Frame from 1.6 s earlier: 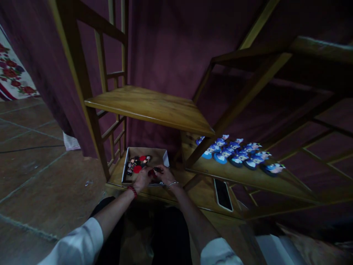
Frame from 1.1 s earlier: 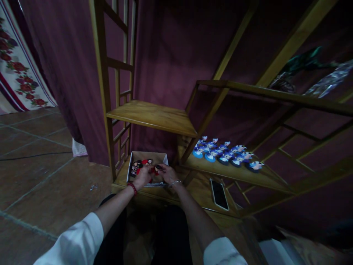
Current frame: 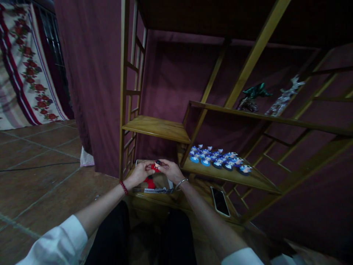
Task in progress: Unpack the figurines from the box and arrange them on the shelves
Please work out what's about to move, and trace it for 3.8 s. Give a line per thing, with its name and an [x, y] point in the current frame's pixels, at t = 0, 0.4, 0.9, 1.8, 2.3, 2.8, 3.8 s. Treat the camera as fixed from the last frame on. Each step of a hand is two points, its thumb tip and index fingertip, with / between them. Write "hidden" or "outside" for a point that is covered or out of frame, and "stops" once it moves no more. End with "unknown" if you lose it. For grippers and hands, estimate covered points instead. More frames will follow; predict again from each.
black-haired figurine on a red base: [156, 166] [154, 159] [152, 143] [149, 121] [151, 119] stops
left hand: [155, 172]/[157, 164] [153, 165]/[154, 158] [152, 150]/[152, 143] [150, 127]/[149, 122] [151, 124]/[150, 118] [151, 122]/[149, 115] [149, 121]/[147, 116]
right hand: [157, 168]/[155, 162] [155, 159]/[153, 154] [153, 143]/[152, 139] [149, 121]/[149, 119] [152, 118]/[152, 116] [151, 118]/[151, 116] [148, 119]/[148, 116]

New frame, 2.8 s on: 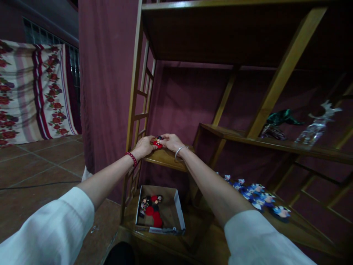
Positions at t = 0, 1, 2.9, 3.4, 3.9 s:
left hand: [158, 148]/[156, 139] [156, 146]/[154, 139] [152, 146]/[149, 141] [150, 145]/[152, 143] [154, 159]/[159, 155]
right hand: [158, 142]/[159, 140] [155, 143]/[155, 139] [154, 146]/[154, 140] [160, 148]/[161, 144] [162, 154]/[160, 150]

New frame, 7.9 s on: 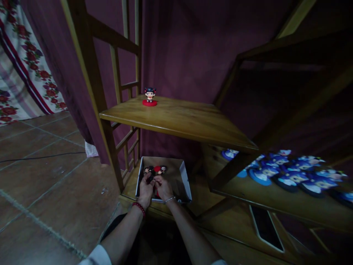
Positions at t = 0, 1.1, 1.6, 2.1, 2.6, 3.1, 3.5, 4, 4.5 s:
small black-haired figurine: [151, 179] [160, 183] [159, 183] [159, 181] [160, 182] [162, 181] [166, 182] [169, 184] [169, 184]
left hand: [154, 181]/[151, 174] [161, 183]/[160, 177] [160, 184]/[160, 176] [160, 182]/[159, 177] [160, 182]/[159, 178] [159, 183]/[159, 180] [157, 190]/[159, 188] [163, 196]/[163, 190] [162, 194]/[162, 188]
right hand: [156, 183]/[153, 180] [161, 188]/[159, 186] [159, 187]/[159, 184] [159, 185]/[158, 182] [159, 183]/[160, 178] [163, 180]/[164, 179] unknown

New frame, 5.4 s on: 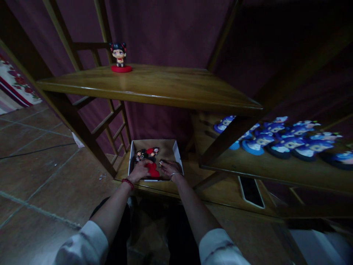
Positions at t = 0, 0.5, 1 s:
round red figurine base: [152, 167] [158, 167] [162, 166]
left hand: [148, 170]/[153, 163] [157, 171]/[162, 164] [159, 169]/[164, 161]
right hand: [160, 162]/[162, 162] [163, 160]/[165, 161] [166, 160]/[169, 157]

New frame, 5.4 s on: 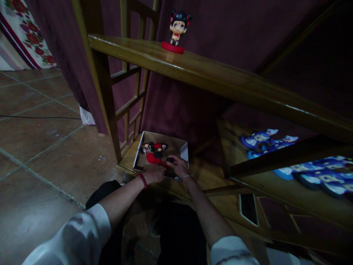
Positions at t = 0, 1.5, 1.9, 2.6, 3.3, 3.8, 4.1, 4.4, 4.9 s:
left hand: [163, 173]/[166, 173] [162, 163]/[165, 164] [163, 164]/[163, 165] [163, 164]/[164, 162] [164, 164]/[167, 161] [160, 163]/[162, 164] [161, 164]/[165, 166] [163, 164]/[167, 163] [169, 161]/[169, 160]

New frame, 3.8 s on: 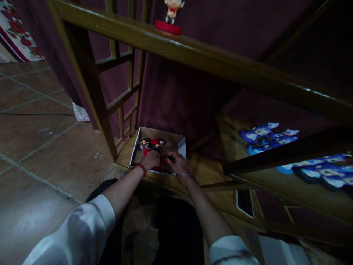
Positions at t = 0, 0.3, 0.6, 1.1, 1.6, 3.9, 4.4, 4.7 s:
left hand: [157, 160]/[160, 160] [159, 160]/[162, 162] [161, 160]/[165, 159] [166, 157]/[166, 156] [163, 156]/[163, 153] [163, 160]/[164, 160] [164, 160]/[165, 159] [161, 161]/[163, 161]

